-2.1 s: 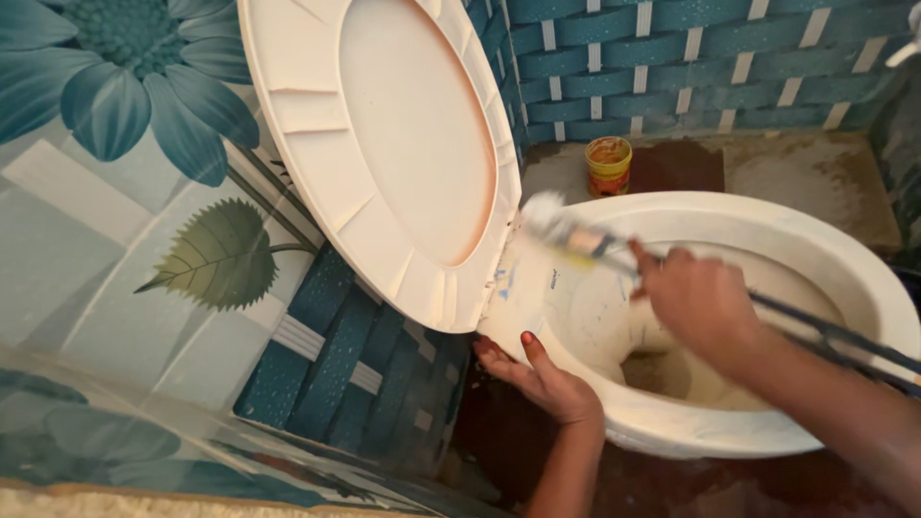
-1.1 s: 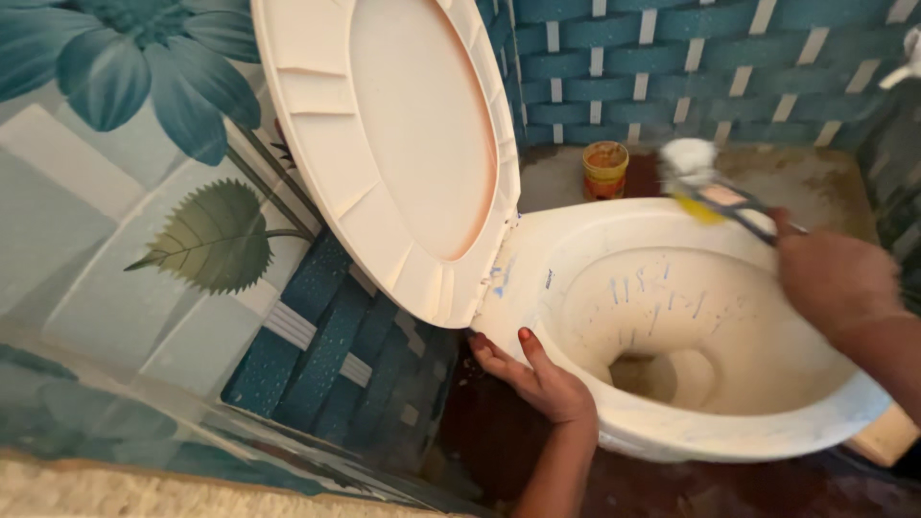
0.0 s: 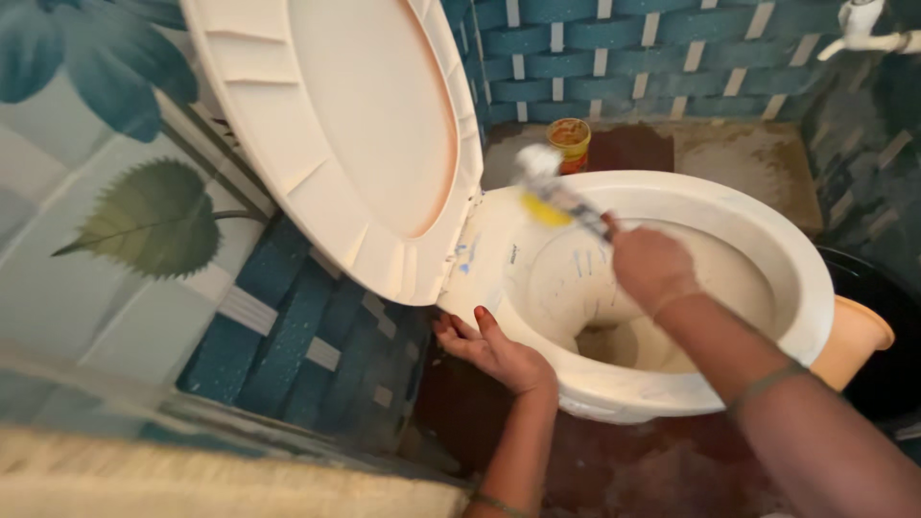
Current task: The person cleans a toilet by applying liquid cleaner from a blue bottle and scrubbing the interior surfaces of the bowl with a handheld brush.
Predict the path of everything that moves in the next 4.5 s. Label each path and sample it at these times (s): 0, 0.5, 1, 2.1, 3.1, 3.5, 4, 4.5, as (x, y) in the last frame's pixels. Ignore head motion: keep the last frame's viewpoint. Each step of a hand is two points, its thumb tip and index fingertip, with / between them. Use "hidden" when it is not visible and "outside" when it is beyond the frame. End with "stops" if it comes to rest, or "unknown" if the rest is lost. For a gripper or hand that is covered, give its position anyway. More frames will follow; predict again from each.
dark long-handled toilet brush with yellow and white bristles: (604, 230) (628, 327) (638, 352) (763, 322) (662, 313) (722, 283) (653, 360) (641, 347)
left hand: (480, 314)/(440, 315) (433, 355)/(449, 329) (423, 369)/(438, 347) (440, 310)/(454, 290) (464, 292)/(452, 296) (469, 283)/(453, 307) (470, 287)/(453, 308) (472, 287)/(457, 300)
right hand: (625, 242)/(613, 219) (611, 321)/(570, 275) (665, 365)/(588, 309) (818, 346)/(806, 326) (602, 271)/(607, 285) (675, 259)/(659, 258) (599, 346)/(597, 337) (604, 326)/(603, 307)

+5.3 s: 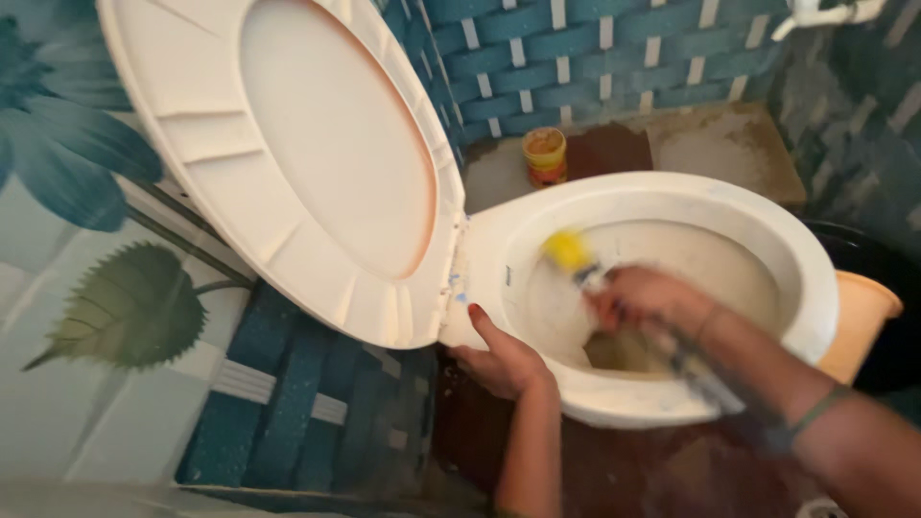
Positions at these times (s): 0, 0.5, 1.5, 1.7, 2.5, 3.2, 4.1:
dark long-handled toilet brush with yellow and white bristles: (648, 328) (741, 265) (664, 234) (598, 220) (634, 234) (673, 234) (620, 177)
left hand: (473, 305)/(453, 335) (476, 305)/(452, 331) (703, 220)/(654, 204) (602, 180)/(598, 182) (573, 213)/(610, 239) (699, 284)/(644, 230) (636, 322)/(568, 285)
right hand: (604, 301)/(605, 304) (664, 283)/(656, 282) (684, 239)/(660, 240) (908, 173)/(795, 189) outside (671, 264)/(682, 250) (621, 209)/(620, 187)

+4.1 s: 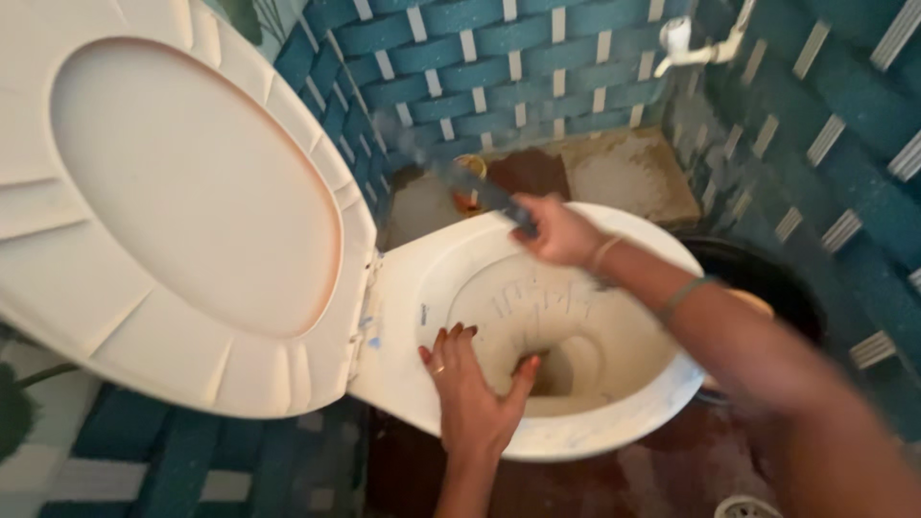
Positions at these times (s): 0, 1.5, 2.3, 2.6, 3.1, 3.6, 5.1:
dark long-handled toilet brush with yellow and white bristles: (511, 211) (453, 281) (495, 299) (447, 280) (498, 214) (537, 227) (621, 396)
left hand: (531, 360)/(465, 328) (435, 378)/(390, 356) (434, 381)/(391, 359) (434, 385)/(390, 361) (432, 384)/(389, 364) (436, 372)/(399, 357) (493, 343)/(506, 302)
right hand: (515, 243)/(513, 221) (429, 283)/(451, 302) (495, 323)/(522, 336) (427, 266)/(434, 275) (518, 166)/(500, 203) (537, 200)/(526, 217) (573, 390)/(558, 365)

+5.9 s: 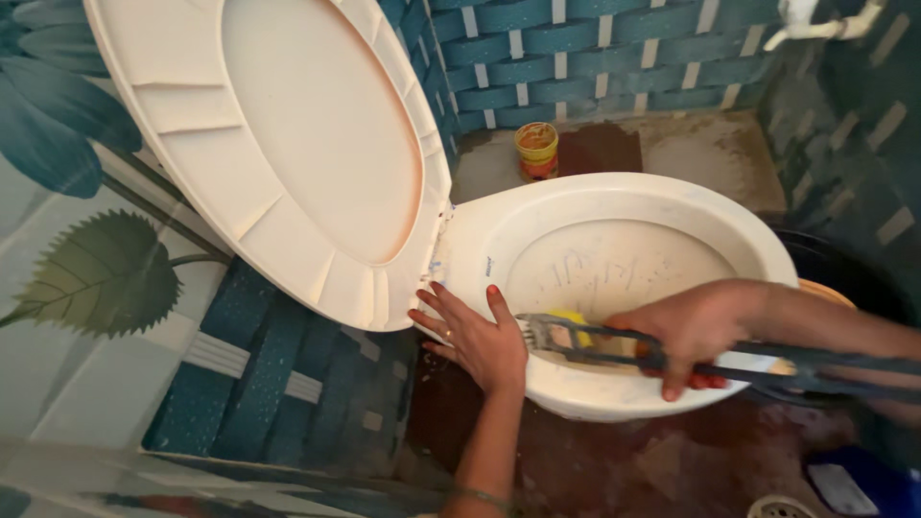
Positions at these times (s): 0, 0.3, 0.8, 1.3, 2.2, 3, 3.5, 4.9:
dark long-handled toilet brush with yellow and white bristles: (684, 355) (670, 290) (652, 354) (695, 284) (774, 279) (647, 259) (696, 232) (734, 276)
left hand: (492, 290)/(430, 284) (493, 291)/(434, 286) (494, 292)/(434, 284) (493, 312)/(431, 284) (494, 314)/(430, 288) (493, 312)/(433, 285) (496, 316)/(439, 287) (497, 314)/(461, 282)
right hand: (654, 393)/(592, 339) (628, 275)/(610, 267) (613, 379)/(585, 324) (725, 296)/(659, 292) (794, 287)/(770, 280) (640, 292)/(621, 250) (690, 239)/(691, 240) (718, 290)/(736, 272)

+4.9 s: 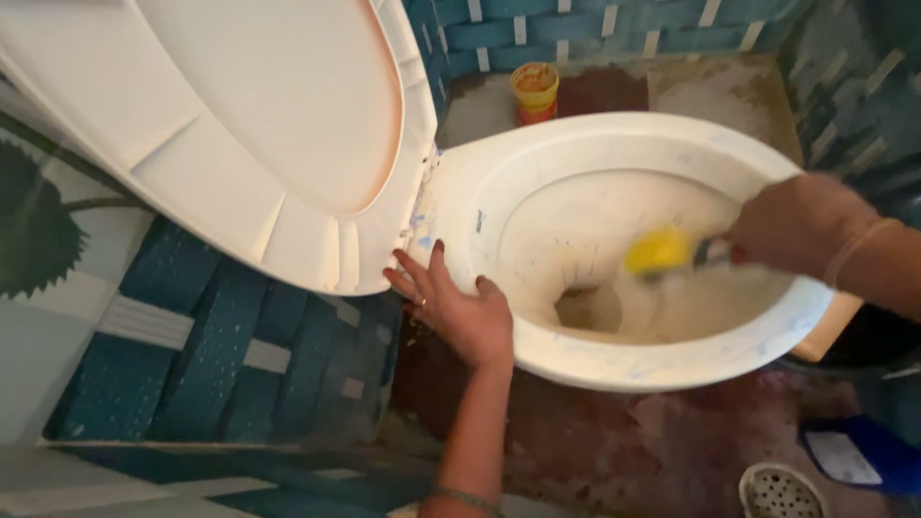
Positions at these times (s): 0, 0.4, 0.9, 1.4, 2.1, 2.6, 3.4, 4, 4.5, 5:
dark long-handled toilet brush with yellow and white bristles: (748, 248) (761, 238) (702, 222) (760, 166) (749, 251) (672, 307) (643, 332) (775, 275) (788, 271) (713, 273)
left hand: (479, 281)/(439, 244) (476, 284)/(443, 248) (480, 281)/(450, 246) (483, 277)/(450, 239) (485, 271)/(460, 225) (526, 194)/(537, 171) (537, 204)/(535, 178) (535, 213)/(540, 183) (537, 227)/(540, 193) (546, 239)/(550, 205)
right hand: (728, 262)/(751, 242) (750, 257)/(753, 234) (697, 253)/(692, 232) (773, 176)/(758, 168) (706, 275)/(708, 266) (631, 318)/(634, 317) (599, 324)/(603, 326) (711, 296)/(696, 307) (740, 287)/(741, 295) (675, 299)/(675, 296)

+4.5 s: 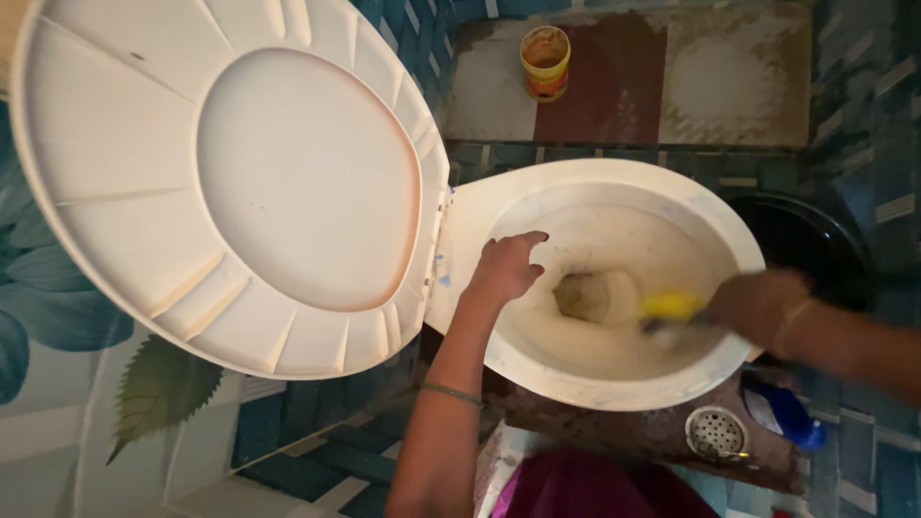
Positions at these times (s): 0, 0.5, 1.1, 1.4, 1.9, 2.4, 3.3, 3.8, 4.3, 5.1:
dark long-handled toilet brush with yellow and white bristles: (748, 307) (697, 282) (681, 308) (729, 280) (740, 280) (666, 245) (634, 188) (630, 183) (622, 168) (625, 251)
left hand: (540, 272)/(544, 237) (547, 282)/(552, 247) (563, 287)/(568, 252) (565, 291)/(574, 254) (604, 271)/(630, 234) (775, 234)/(753, 204) (629, 129)/(615, 148) (645, 142)/(625, 143) (654, 129)/(634, 138) (566, 267)/(543, 231)
right hand: (707, 317)/(709, 320) (661, 303)/(663, 298) (651, 315)/(654, 312) (697, 305)/(702, 300) (707, 299)/(707, 299) (622, 278)/(622, 261) (844, 255)/(842, 239) (799, 216)/(791, 208) (826, 215)/(816, 209) (592, 262)/(609, 197)

